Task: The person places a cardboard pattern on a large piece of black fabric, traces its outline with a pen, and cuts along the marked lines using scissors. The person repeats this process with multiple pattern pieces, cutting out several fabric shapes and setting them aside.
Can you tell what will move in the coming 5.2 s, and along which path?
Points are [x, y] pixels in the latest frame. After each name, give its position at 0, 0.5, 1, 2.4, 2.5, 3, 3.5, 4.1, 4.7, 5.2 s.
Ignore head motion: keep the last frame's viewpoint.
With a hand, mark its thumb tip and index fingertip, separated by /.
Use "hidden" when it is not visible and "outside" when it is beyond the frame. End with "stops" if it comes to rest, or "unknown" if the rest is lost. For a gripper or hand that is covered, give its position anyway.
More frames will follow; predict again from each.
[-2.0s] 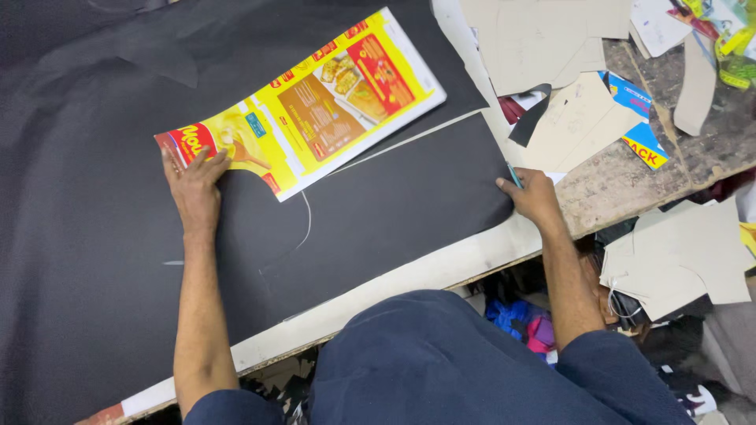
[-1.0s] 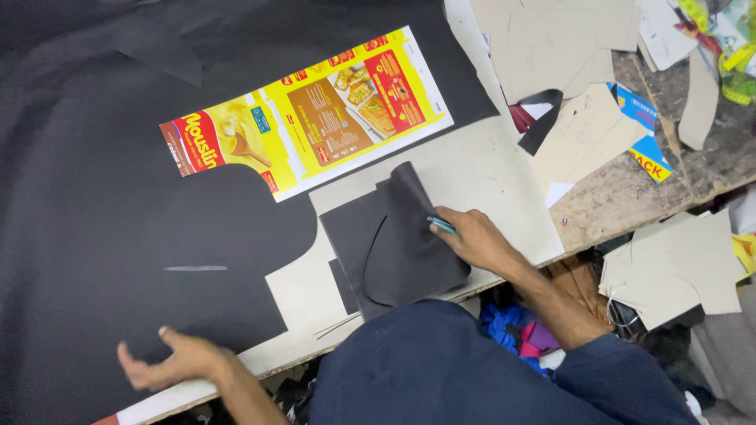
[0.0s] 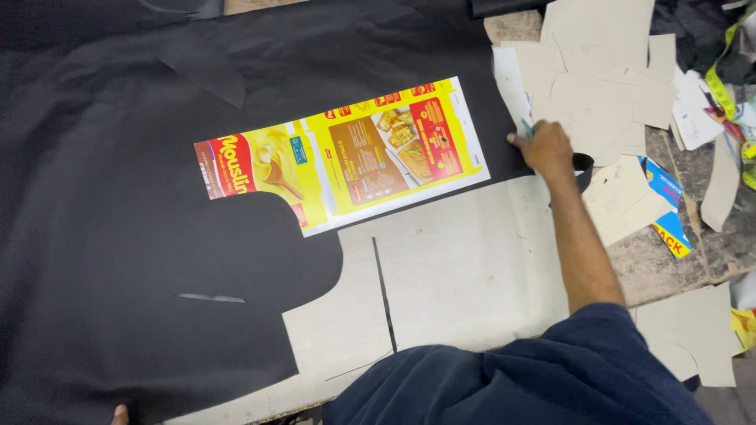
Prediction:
yellow Mousline cardboard pattern: [345, 157] [345, 157] [345, 157] [345, 157] [345, 157] [355, 217] [354, 215] [376, 207] [378, 213] [387, 212]
large black fabric sheet: [154, 218] [137, 221] [132, 241] [157, 241] [176, 248] [136, 264] stops
teal pen-shaped cutter: [527, 129] [519, 152] [508, 161] [546, 272] [550, 274] [514, 274] [516, 283] [546, 278] [546, 289] [541, 281]
left hand: [140, 375]/[119, 395] [133, 385]/[119, 410] [160, 369]/[141, 384] [168, 393]/[139, 387] [226, 357]/[208, 345] [425, 278]/[429, 257] [318, 304]/[298, 286] [335, 296]/[320, 277] [343, 300]/[328, 283] [340, 305]/[325, 289]
right hand: [507, 135]/[533, 132] [497, 151]/[506, 156] [484, 166]/[498, 167] [527, 271]/[540, 269] [536, 269]/[548, 265] [514, 274]/[526, 260] [510, 280]/[506, 261] [535, 276]/[529, 262] [532, 282]/[538, 278] [527, 278]/[534, 273]

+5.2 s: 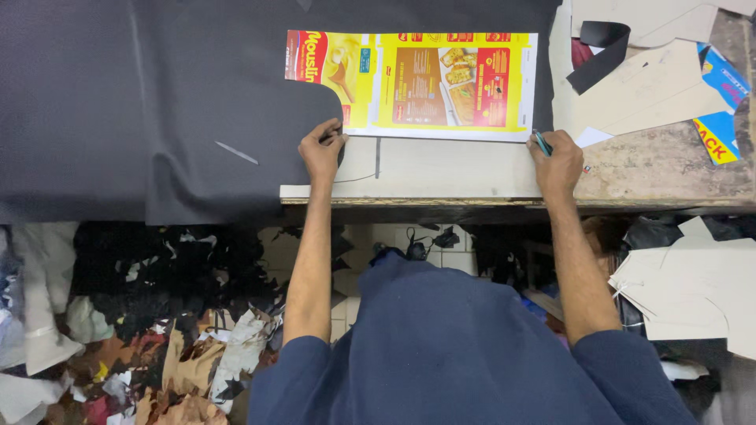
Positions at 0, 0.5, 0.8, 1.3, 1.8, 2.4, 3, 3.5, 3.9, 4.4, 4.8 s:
yellow Mousline cardboard pattern: [413, 83] [409, 81] [409, 82] [406, 83] [405, 83] [404, 78] [403, 82] [405, 80] [405, 85] [408, 88] [412, 98]
teal pen-shaped cutter: [541, 143] [540, 145] [535, 144] [516, 147] [557, 128] [511, 134] [516, 150] [527, 153] [529, 156] [535, 156] [542, 152]
left hand: [347, 131]/[337, 113] [351, 133]/[340, 116] [351, 137]/[350, 126] [423, 121]/[420, 115] [510, 112]/[527, 49] [508, 115]/[559, 47] [456, 116]/[457, 98] [347, 145]/[342, 123] [349, 147]/[345, 131] [348, 146]/[347, 134] [343, 142]/[343, 126]
right hand: [527, 138]/[535, 134] [527, 138]/[537, 137] [528, 141]/[534, 140] [525, 149]/[523, 146] [538, 129]/[561, 127] [523, 136]/[522, 124] [516, 154]/[521, 135] [520, 152]/[528, 138] [520, 150]/[529, 141] [523, 153]/[532, 145] [524, 153]/[535, 145]

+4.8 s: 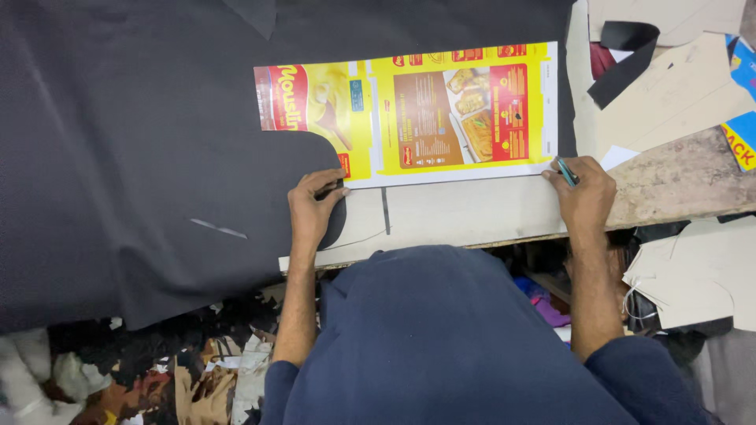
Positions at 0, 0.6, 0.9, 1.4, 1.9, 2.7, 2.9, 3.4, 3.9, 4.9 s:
yellow Mousline cardboard pattern: [411, 116] [410, 112] [409, 112] [415, 110] [424, 108] [427, 107] [420, 109] [417, 114] [416, 113] [407, 111]
teal pen-shaped cutter: [567, 172] [564, 169] [559, 161] [498, 91] [270, 53] [357, 49] [429, 46] [642, 39] [585, 73] hidden
left hand: [344, 188]/[341, 170] [352, 188]/[347, 169] [367, 152]/[359, 147] [370, 136]/[320, 79] [370, 135]/[318, 74] [366, 139]/[315, 75] [367, 139]/[315, 74] [370, 143]/[318, 75] [375, 145]/[323, 74] [364, 145]/[313, 79]
right hand: [546, 174]/[559, 165] [546, 172]/[558, 162] [547, 170]/[562, 162] [503, 104]/[494, 83] [274, 53]/[268, 46] [297, 54]/[290, 44] [370, 55]/[361, 44] [573, 40]/[563, 34] [584, 59]/[589, 47] [558, 165]/[560, 165]

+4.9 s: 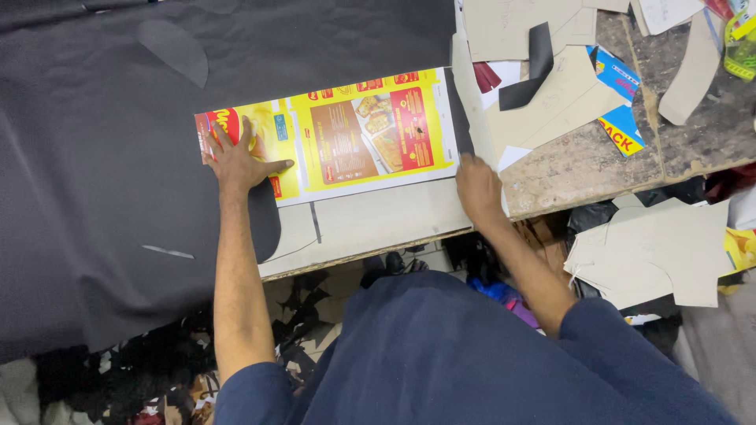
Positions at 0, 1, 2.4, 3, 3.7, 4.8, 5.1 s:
yellow Mousline cardboard pattern: [331, 136] [337, 135] [303, 136] [322, 139] [317, 140] [324, 139] [326, 135]
teal pen-shaped cutter: hidden [475, 150] [204, 148] [210, 163] [264, 166] [289, 207] [396, 153]
left hand: [294, 168]/[245, 118] [258, 150]/[251, 113] [223, 117]/[249, 114] [248, 115]/[263, 114] [243, 121]/[250, 114] [239, 120]/[238, 113] [228, 130]/[231, 116]
right hand: [461, 167]/[464, 167] [478, 164]/[477, 152] [201, 156]/[201, 140] [218, 167]/[212, 161] [270, 176]/[268, 165] [310, 209]/[299, 204] [394, 168]/[395, 152]

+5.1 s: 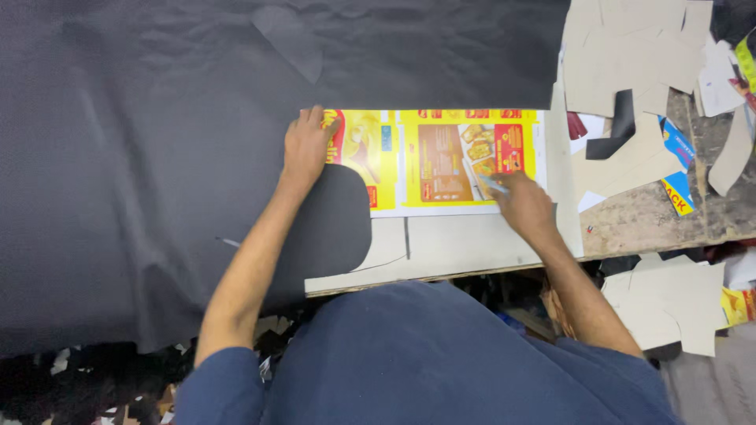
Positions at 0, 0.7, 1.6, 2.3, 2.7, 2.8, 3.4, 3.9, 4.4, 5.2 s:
yellow Mousline cardboard pattern: [428, 157] [359, 124] [271, 42] [280, 26] [273, 26] [273, 21] [275, 34] [439, 127] [517, 151] [710, 112]
second cut black fabric panel: hidden [435, 200] [525, 180] [446, 151] outside outside outside stops
teal pen-shaped cutter: [495, 185] [545, 167] [652, 170] [506, 108] outside outside [464, 152] [520, 199] [599, 214] [568, 112]
left hand: [331, 134]/[336, 121] [268, 101]/[267, 103] [210, 109]/[193, 105] [213, 113]/[206, 107] [213, 106]/[212, 102] [212, 104]/[212, 101] [228, 129]/[219, 124] [481, 240]/[490, 240] [493, 277]/[498, 277] [176, 328]/[194, 286]
right hand: [491, 199]/[493, 184] [530, 173]/[546, 171] [625, 176]/[636, 175] [484, 110]/[478, 110] outside outside [456, 162]/[446, 166] [501, 206]/[490, 194] [580, 215]/[578, 203] [554, 112]/[564, 118]

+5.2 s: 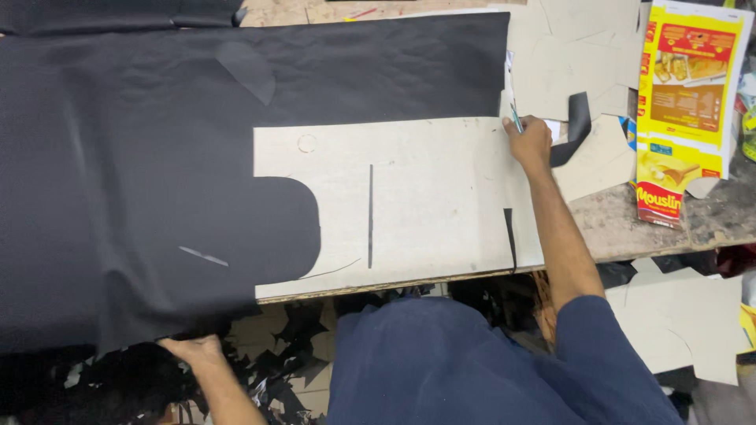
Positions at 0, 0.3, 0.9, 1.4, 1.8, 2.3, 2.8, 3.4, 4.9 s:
large black fabric sheet: [154, 171] [125, 171] outside [106, 220] [161, 214] [182, 218] [194, 199] [186, 188] [225, 166]
teal pen-shaped cutter: [517, 119] [496, 92] [536, 18] [513, 219] [492, 229] [495, 233] [498, 236] [501, 241] [488, 237]
left hand: [126, 335]/[157, 298] [120, 330]/[134, 314] outside [40, 333]/outside [230, 275]/[222, 257] [437, 191]/[437, 150] [439, 145]/[431, 140] [378, 215]/[394, 194] [446, 221]/[461, 204]
right hand: [502, 120]/[516, 126] [472, 96]/[491, 107] outside [494, 220]/[503, 225] [474, 232]/[487, 239] [475, 231]/[488, 236] [479, 234]/[493, 246] [480, 237]/[493, 256] [476, 234]/[488, 249]

